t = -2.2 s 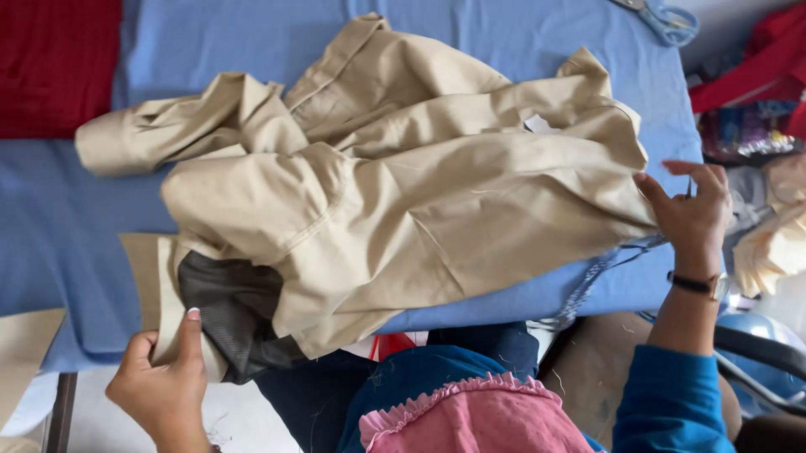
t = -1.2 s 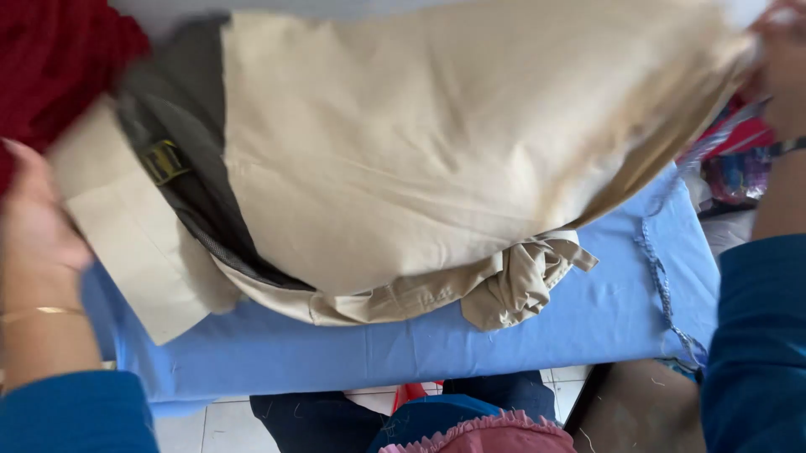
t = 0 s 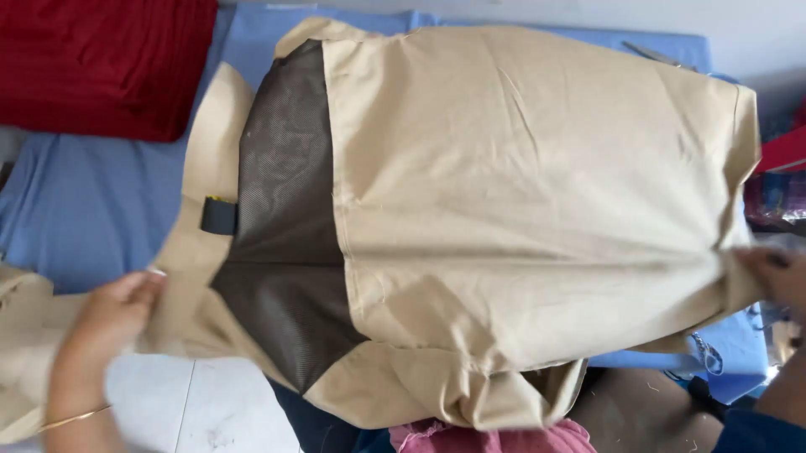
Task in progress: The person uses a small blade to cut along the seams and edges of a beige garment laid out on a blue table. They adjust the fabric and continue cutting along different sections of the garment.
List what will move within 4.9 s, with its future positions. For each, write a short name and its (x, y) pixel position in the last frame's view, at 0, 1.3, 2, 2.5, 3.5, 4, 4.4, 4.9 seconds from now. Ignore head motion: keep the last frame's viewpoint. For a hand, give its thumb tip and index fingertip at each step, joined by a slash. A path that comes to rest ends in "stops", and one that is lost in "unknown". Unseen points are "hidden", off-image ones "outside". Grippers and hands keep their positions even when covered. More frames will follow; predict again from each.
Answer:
small black thread snips on a blue patterned cord: hidden (407, 222) (399, 229) (381, 234) (391, 230) (387, 232) (387, 233) (403, 273)
left hand: (149, 280)/(156, 278) (379, 233)/(364, 226) (351, 225)/(348, 235) (354, 227)/(352, 237) (309, 380)/(311, 412) (390, 347)/(340, 301) (369, 323)/(368, 322) (383, 317)/(364, 309)

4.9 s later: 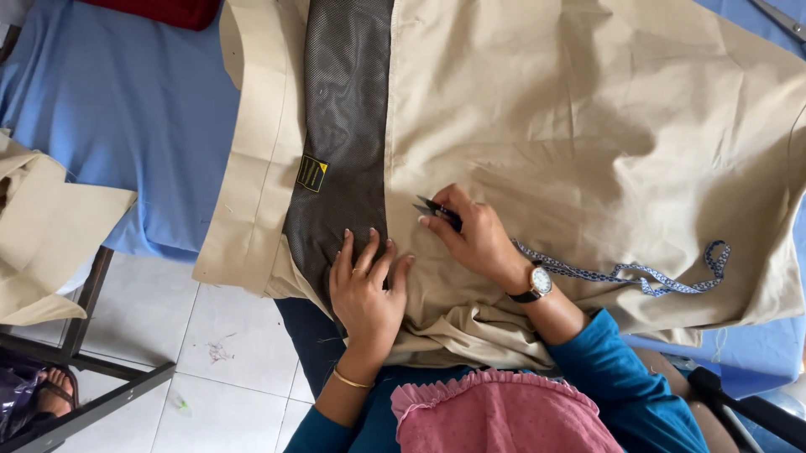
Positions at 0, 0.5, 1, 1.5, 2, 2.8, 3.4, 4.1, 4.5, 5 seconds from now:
small black thread snips on a blue patterned cord: (440, 211) (437, 220) (431, 286) (444, 294) (438, 300) (455, 289) (455, 285) (438, 282) (408, 276) (432, 245)
left hand: (412, 255)/(392, 243) (371, 254)/(375, 263) (373, 265)/(384, 275) (330, 285)/(342, 312) (313, 344)/(324, 354) (137, 272)/(141, 287) (253, 240)/(201, 230) (253, 253)/(262, 264) (329, 297)/(332, 281) (346, 290)/(349, 283)
right hand: (425, 220)/(439, 203) (424, 229)/(436, 211) (427, 303)/(429, 279) (434, 311)/(442, 293) (430, 311)/(438, 295) (446, 304)/(442, 288) (445, 301)/(443, 286) (422, 298)/(415, 270) (370, 301)/(377, 258) (417, 250)/(413, 238)

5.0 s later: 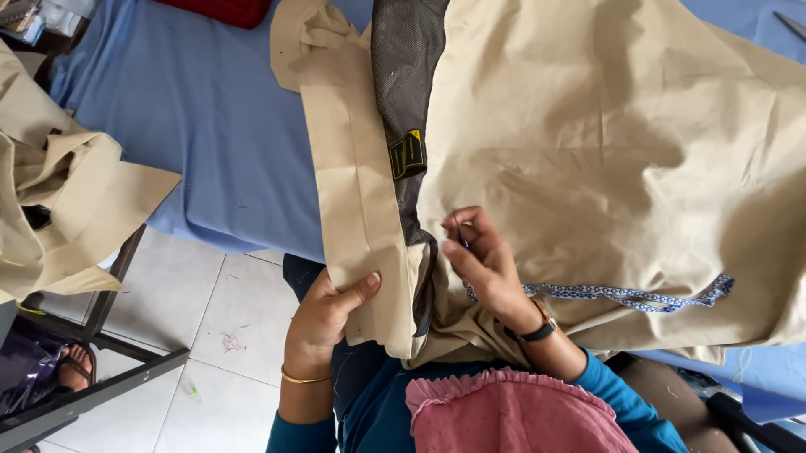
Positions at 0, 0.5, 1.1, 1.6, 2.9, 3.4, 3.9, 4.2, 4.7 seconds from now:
beige shirt with dark mesh lining: (529, 176) (530, 179) (531, 182) (536, 181) (490, 173) (475, 175) (466, 176) (501, 168) (496, 169)
small black thread snips on a blue patterned cord: (461, 237) (452, 276) (449, 274) (472, 288) (510, 312) outside outside outside (793, 347)
left hand: (378, 273)/(381, 267) (404, 284)/(407, 277) (401, 291)/(403, 281) (397, 291)/(401, 276) (326, 336)/(335, 314) unknown
right hand: (447, 241)/(443, 229) (439, 282)/(444, 263) (437, 276)/(442, 263) (437, 306)/(439, 275) (515, 332)/(506, 316) outside outside (794, 412)/(794, 429) (749, 329)/(775, 313)

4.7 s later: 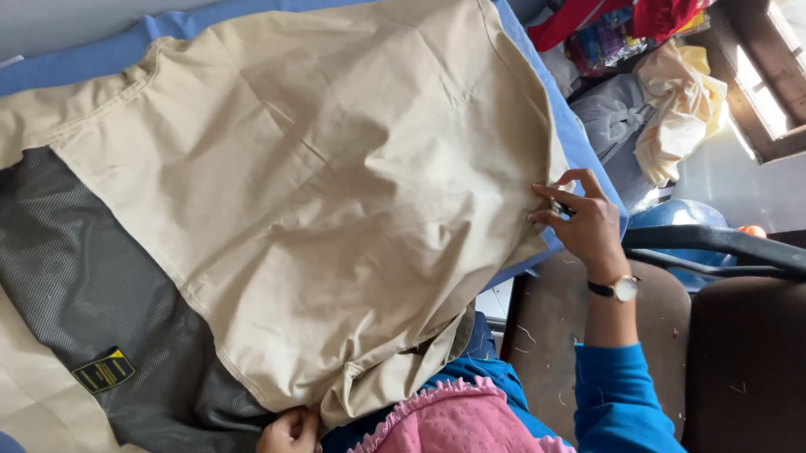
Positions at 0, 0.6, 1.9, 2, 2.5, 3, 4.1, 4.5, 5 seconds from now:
beige shirt with dark mesh lining: (296, 220) (291, 227) (259, 221) (265, 217) (272, 223) (261, 239) (276, 227) (263, 229) (261, 227)
small black thread snips on a blue patterned cord: (563, 208) (721, 228) (553, 83) (552, 117) (561, 163) (546, 218) (602, 215) (433, 223) (397, 171)
left hand: (315, 411)/(318, 434) (297, 430)/(301, 443) (53, 224)/outside (199, 287)/(183, 242) (151, 341)/(147, 336) (355, 365)/(356, 368) outside (229, 253)/(232, 219) (198, 280)/(144, 225)
right hand: (533, 215)/(537, 192) (696, 206)/(687, 235) (533, 69)/(531, 82) (516, 112)/(527, 138) (529, 167)/(550, 178) (516, 224)/(525, 238) (571, 212)/(573, 222) (416, 213)/(396, 201) (373, 189)/(368, 148)

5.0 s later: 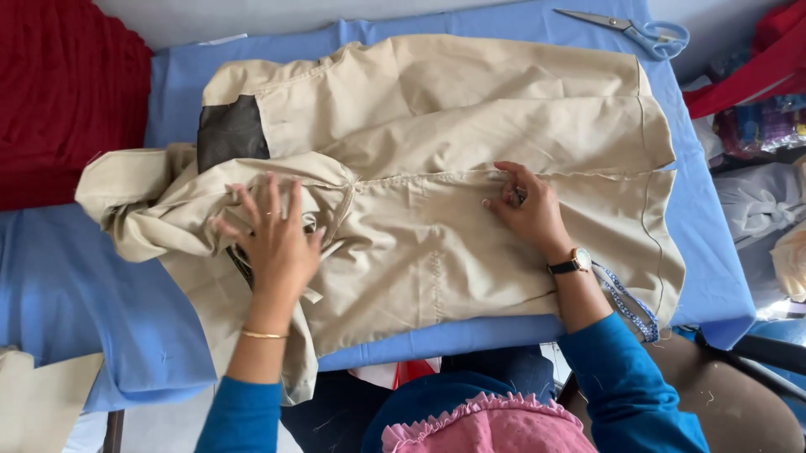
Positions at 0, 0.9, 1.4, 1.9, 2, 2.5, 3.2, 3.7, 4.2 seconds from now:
beige shirt with dark mesh lining: (390, 208) (392, 190) stops
small black thread snips on a blue patterned cord: (518, 194) (479, 200) (380, 198) (372, 192) (371, 191) (457, 240) (517, 178) (513, 180) (505, 178)
left hand: (324, 237)/(302, 179) (358, 178)/(355, 180) (356, 176)/(354, 180) (361, 178)/(358, 182) (361, 179)/(358, 183) (313, 247)/(327, 271) (462, 187)/(454, 178) (465, 173)/(457, 165) (455, 164)/(448, 169)
right hand: (489, 204)/(497, 166) (463, 212)/(472, 186) (374, 209)/(384, 191) (371, 198)/(379, 188) (371, 199)/(380, 193) (447, 251)/(448, 242) (494, 190)/(515, 182) (494, 189)/(512, 183) (486, 183)/(497, 172)

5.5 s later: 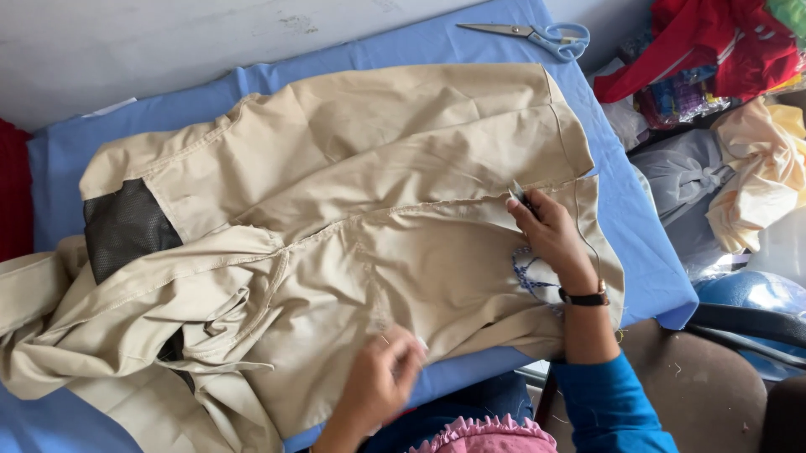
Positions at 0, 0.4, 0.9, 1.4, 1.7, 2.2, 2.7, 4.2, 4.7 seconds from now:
small black thread snips on a blue patterned cord: (523, 200) (523, 198) (519, 198) (517, 198) (480, 212) (442, 206) (450, 200) (478, 182) (477, 183)
left hand: (419, 349)/(419, 353) (471, 265)/(463, 261) (444, 205)/(438, 200) (429, 190)/(421, 197) (432, 190)/(421, 197) (434, 193)/(421, 200) (419, 191)/(415, 200) (435, 203)/(431, 202) (428, 200)/(421, 199)
right hand: (508, 202)/(527, 220) (510, 197)/(513, 210) (505, 195)/(510, 204) (503, 197)/(510, 204) (465, 216)/(478, 211) (439, 217)/(453, 212) (446, 208)/(457, 209) (464, 186)/(468, 186) (463, 188)/(467, 187)

